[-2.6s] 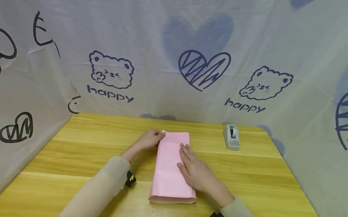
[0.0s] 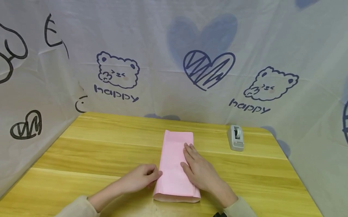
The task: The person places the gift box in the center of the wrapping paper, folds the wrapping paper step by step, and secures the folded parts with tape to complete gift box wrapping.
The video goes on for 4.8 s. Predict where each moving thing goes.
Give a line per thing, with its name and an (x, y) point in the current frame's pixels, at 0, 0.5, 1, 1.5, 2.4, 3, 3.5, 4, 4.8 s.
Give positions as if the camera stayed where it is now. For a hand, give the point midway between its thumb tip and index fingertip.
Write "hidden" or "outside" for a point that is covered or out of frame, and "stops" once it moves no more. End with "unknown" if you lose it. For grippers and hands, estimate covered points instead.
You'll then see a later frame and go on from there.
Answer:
left hand: (159, 173) (158, 177) (156, 182) (155, 186) (168, 152) (179, 155) stops

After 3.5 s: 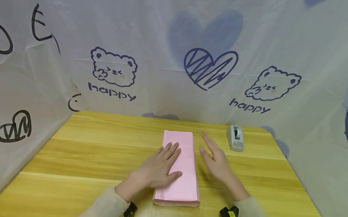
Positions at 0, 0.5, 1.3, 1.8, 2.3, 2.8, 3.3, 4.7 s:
right hand: (199, 138) (230, 133) (235, 140) (235, 139) (235, 142) (235, 143) (236, 146) (236, 153)

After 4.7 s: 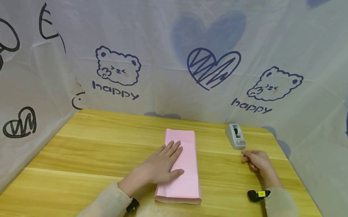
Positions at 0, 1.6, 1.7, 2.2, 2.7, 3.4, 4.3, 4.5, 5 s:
piece of clear tape: (243, 153) (214, 152) (208, 153) (197, 153) (195, 154) stops
right hand: (237, 153) (212, 147) (206, 148) (196, 152) (194, 154) (194, 153) (192, 154) (191, 154) (194, 153)

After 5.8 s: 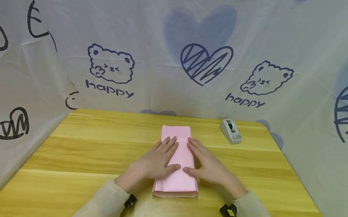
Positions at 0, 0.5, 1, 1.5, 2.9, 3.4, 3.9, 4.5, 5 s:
left hand: (178, 151) (174, 155) (173, 156) (169, 155) (168, 155) (161, 156) (155, 168) (155, 169) (153, 174)

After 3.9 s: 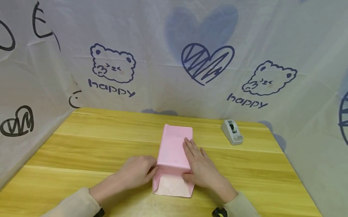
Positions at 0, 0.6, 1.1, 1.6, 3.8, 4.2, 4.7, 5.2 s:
left hand: (155, 167) (154, 168) (153, 173) (152, 177) (152, 175) (156, 167) (176, 152) (176, 154)

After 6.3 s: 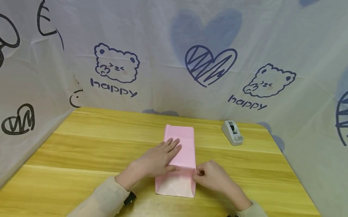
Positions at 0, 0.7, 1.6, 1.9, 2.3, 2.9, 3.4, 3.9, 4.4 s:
right hand: (195, 174) (195, 175) (192, 182) (192, 186) (193, 191) (193, 192) (194, 161) (185, 160) (181, 157)

